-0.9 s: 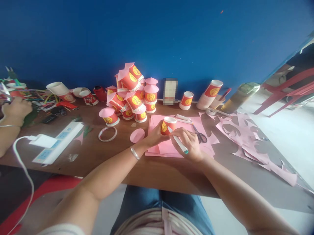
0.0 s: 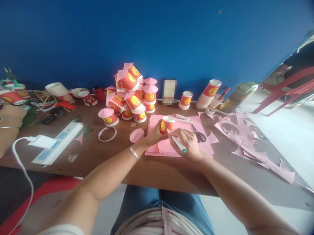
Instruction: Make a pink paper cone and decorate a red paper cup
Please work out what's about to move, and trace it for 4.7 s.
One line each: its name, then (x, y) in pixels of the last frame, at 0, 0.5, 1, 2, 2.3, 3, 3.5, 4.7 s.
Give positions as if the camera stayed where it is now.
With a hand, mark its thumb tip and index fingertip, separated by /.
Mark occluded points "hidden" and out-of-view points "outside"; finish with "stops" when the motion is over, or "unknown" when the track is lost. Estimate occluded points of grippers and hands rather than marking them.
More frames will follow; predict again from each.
white marker with teal end: (178, 142) (177, 141) (180, 140) (186, 138) (185, 138) (185, 140) (181, 141) (186, 138)
right hand: (173, 136)/(170, 138) (173, 137)/(169, 138) (175, 134)/(173, 137) (178, 131)/(177, 133) (177, 132)/(176, 134) (178, 132)/(176, 135) (175, 136)/(171, 137) (179, 131)/(176, 132)

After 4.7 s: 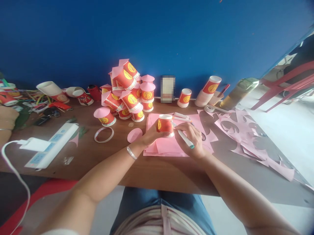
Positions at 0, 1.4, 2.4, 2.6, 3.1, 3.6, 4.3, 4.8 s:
white marker with teal end: (185, 138) (178, 142) (183, 140) (180, 140) (178, 142) (185, 137) (181, 140) (184, 137)
right hand: (177, 130)/(174, 132) (172, 136)/(168, 138) (176, 132)/(173, 134) (174, 134)/(171, 136) (172, 136)/(168, 138) (177, 130)/(176, 132) (175, 134)/(171, 137) (177, 131)/(175, 133)

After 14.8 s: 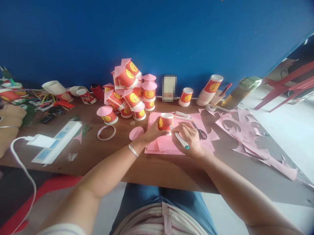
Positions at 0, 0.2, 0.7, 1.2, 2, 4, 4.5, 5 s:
right hand: (176, 132)/(173, 136) (176, 132)/(173, 136) (175, 134)/(169, 135) (175, 133)/(170, 136) (173, 134)/(169, 136) (179, 128)/(174, 128) (179, 127)/(173, 127) (173, 133)/(165, 130)

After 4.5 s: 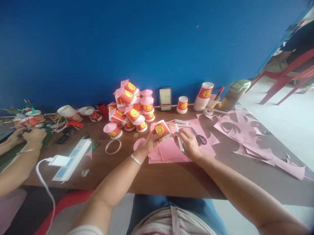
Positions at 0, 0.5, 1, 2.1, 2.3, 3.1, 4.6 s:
red paper cup with yellow emblems: (161, 131) (164, 132) (165, 134) (165, 134) (165, 134) (163, 133) (167, 134)
white marker with teal end: (180, 143) (176, 150) (184, 146) (178, 147) (179, 146) (180, 146) (174, 149)
left hand: (163, 132)/(166, 128) (167, 135)/(169, 130) (170, 138)/(170, 129) (172, 139)/(169, 129) (170, 139)/(171, 131) (167, 138)/(169, 131) (172, 141)/(169, 130)
right hand: (177, 136)/(172, 136) (173, 142)/(165, 140) (176, 140)/(173, 138) (175, 143)/(168, 141) (176, 142)/(169, 139) (175, 141)/(171, 142) (172, 148)/(166, 146)

